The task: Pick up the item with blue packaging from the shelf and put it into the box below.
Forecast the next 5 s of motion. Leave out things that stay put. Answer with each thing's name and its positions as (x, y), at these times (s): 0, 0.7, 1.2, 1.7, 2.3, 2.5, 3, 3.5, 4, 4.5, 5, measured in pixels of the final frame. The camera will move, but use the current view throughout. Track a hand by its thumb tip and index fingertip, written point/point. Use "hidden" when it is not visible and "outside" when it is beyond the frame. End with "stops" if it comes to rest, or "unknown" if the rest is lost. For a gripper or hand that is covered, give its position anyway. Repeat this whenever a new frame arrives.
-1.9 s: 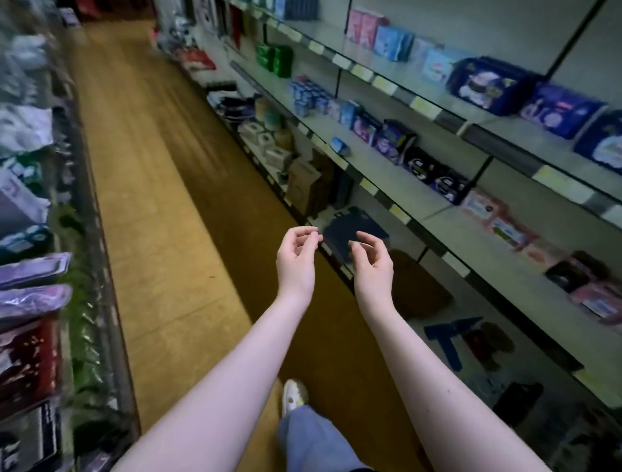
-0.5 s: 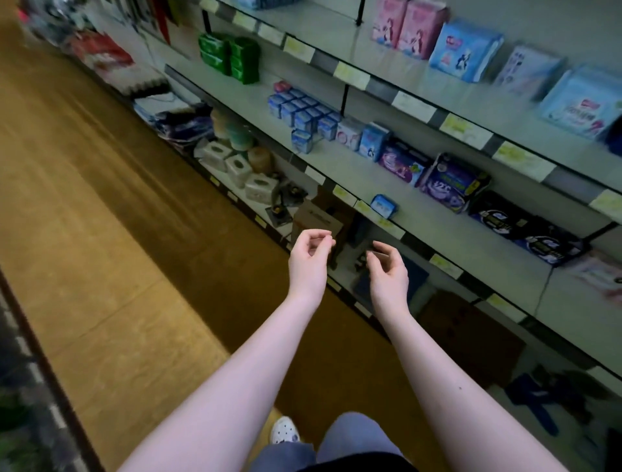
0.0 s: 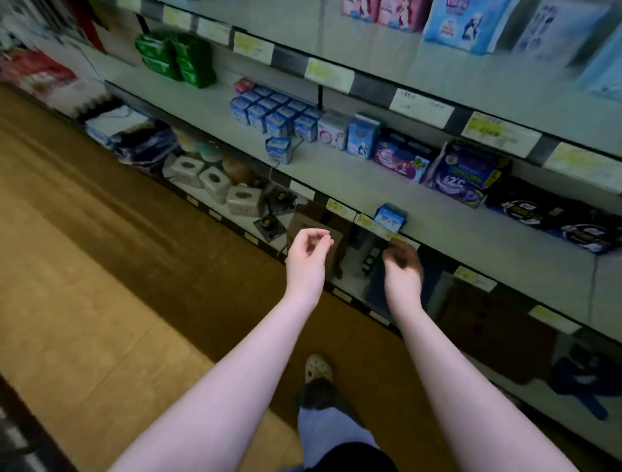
small blue pack: (390, 217) (390, 217) (393, 217) (329, 182) (294, 167) (297, 166) (300, 165) (376, 241) outside outside outside
small blue pack: (279, 149) (279, 149) (279, 149) (279, 149) (281, 150) (286, 153) (279, 156) (336, 220) (497, 411) outside outside
left hand: (325, 235)/(330, 230) (348, 188)/(349, 185) (328, 188)/(329, 186) (290, 169)/(289, 163) (276, 154)/(270, 134) (279, 155)/(277, 143) (278, 153)/(270, 144) (347, 216)/(337, 210) (525, 459)/(524, 398) outside outside
right hand: (389, 249)/(391, 240) (382, 218)/(398, 209) (376, 214)/(396, 210) (318, 182)/(333, 176) (289, 165)/(299, 162) (291, 163)/(302, 161) (290, 159)/(308, 158) (362, 233)/(391, 250) outside outside outside

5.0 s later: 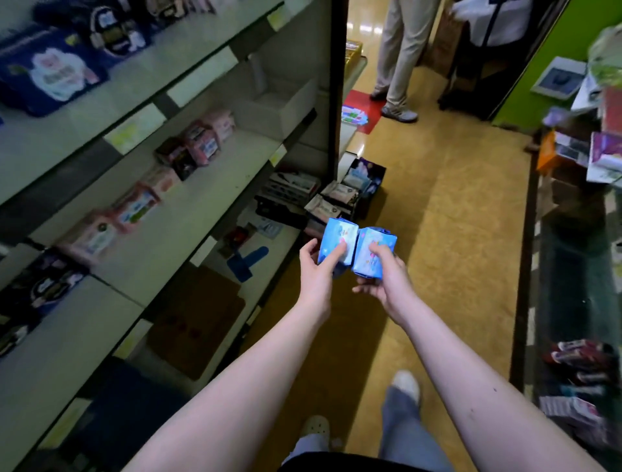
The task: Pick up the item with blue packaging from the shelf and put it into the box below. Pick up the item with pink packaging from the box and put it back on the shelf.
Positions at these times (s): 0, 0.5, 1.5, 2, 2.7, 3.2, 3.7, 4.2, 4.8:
small blue pack: (374, 253) (452, 167) (441, 83) (429, 72) (414, 96) (389, 157) (375, 184) stops
small blue pack: (338, 243) (441, 156) (433, 64) (434, 46) (417, 76) (390, 143) (377, 175) (384, 158) (384, 158)
left hand: (348, 244)/(324, 240) (435, 165)/(414, 170) (435, 83)/(416, 94) (427, 72)/(413, 81) (414, 97)/(394, 125) (386, 162)/(378, 170) (371, 193)/(365, 195) (376, 181)/(370, 182) (397, 125)/(392, 128)
right hand: (367, 248)/(363, 249) (450, 166)/(449, 171) (442, 81)/(443, 87) (431, 71)/(429, 74) (414, 93)/(418, 97) (391, 158)/(388, 155) (375, 188)/(375, 178) (384, 176)/(383, 169) (403, 115)/(400, 115)

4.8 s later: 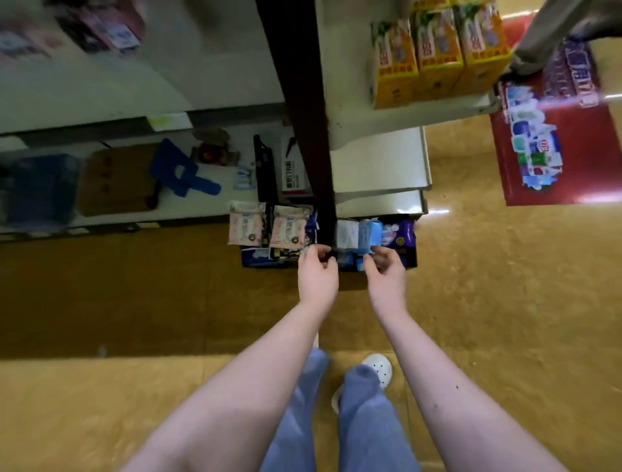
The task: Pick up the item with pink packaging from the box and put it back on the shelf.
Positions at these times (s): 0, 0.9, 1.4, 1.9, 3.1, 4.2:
flat pink pouch: (247, 225) (247, 225) (247, 225) (236, 222) (114, 149) outside
flat pink pouch: (291, 228) (291, 228) (291, 228) (289, 227) (231, 169) outside
left hand: (329, 256)/(329, 248) (75, 188)/(80, 184) (71, 173)/(73, 163) (224, 224)/(209, 226) (72, 164)/(76, 151) outside
right hand: (365, 254)/(368, 248) (136, 206)/(154, 193) (152, 178)/(168, 167) (272, 229)/(287, 227) (169, 182)/(182, 170) outside

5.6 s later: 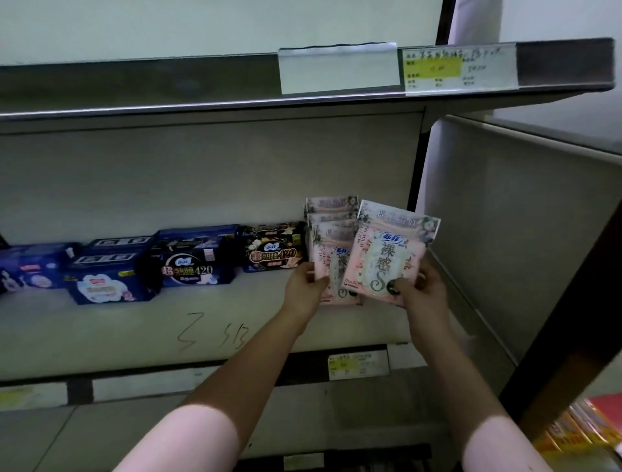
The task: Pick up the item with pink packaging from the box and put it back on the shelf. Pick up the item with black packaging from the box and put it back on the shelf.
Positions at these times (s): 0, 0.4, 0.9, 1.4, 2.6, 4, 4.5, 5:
flat pink pouch: (335, 264) (321, 265) (339, 232) stops
flat pink pouch: (389, 254) (369, 276) (358, 276) (349, 270) (354, 272) stops
left hand: (324, 277)/(319, 267) (326, 281)/(316, 272) (340, 290)/(318, 273) (331, 284)/(315, 268) (341, 316)/(326, 292) outside outside outside
right hand: (394, 283)/(401, 255) (369, 288)/(388, 273) (355, 286)/(373, 277) (355, 283)/(370, 266) (377, 316)/(388, 291) outside outside outside

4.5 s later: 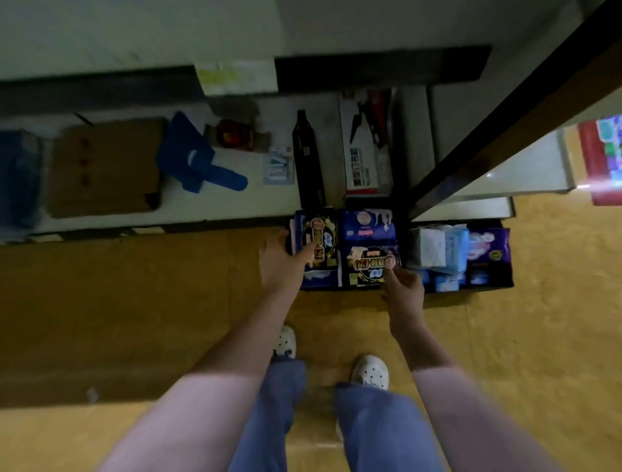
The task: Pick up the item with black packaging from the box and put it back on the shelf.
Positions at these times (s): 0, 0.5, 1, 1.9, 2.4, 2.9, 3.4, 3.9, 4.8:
black floral pack: (318, 240) (318, 242) (319, 243) (240, 206) hidden hidden hidden hidden hidden
black floral pack: (372, 266) (371, 268) (374, 271) (406, 262) hidden hidden hidden hidden hidden
left hand: (314, 240)/(287, 232) (314, 249)/(300, 250) (311, 248)/(301, 252) (209, 228)/(165, 166) unknown
right hand: (382, 268)/(388, 269) (371, 266)/(371, 279) (377, 269)/(379, 282) (419, 272)/(436, 274) unknown

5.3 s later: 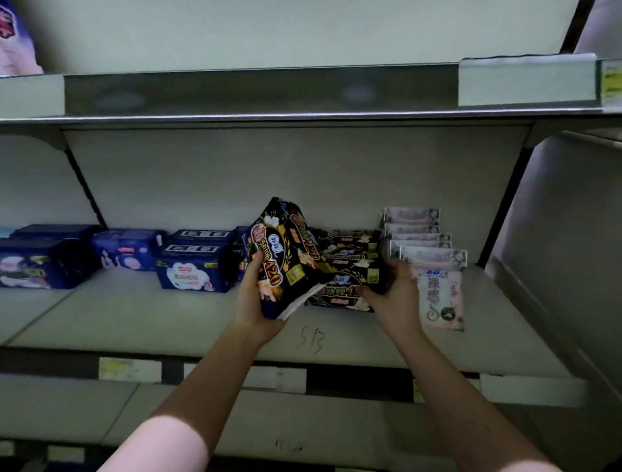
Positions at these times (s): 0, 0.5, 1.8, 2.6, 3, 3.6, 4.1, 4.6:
black floral pack: (283, 259) (289, 246) (286, 248) (343, 260) (342, 272) (342, 299) stops
black floral pack: (347, 283) (347, 271) (347, 271) hidden hidden (343, 254) stops
left hand: (268, 250)/(297, 251) (278, 237)/(304, 240) (283, 241)/(300, 241) (320, 238)/(279, 203) (323, 260)/(307, 228) (322, 278)/(309, 278) (321, 278)/(306, 276) (317, 277)/(303, 274)
right hand: (354, 289)/(380, 262) (356, 279)/(371, 256) (359, 265)/(363, 254) (375, 283)/(368, 272) (367, 281)/(386, 266) (369, 279)/(373, 276) (370, 279)/(377, 269) (371, 282)/(386, 266)

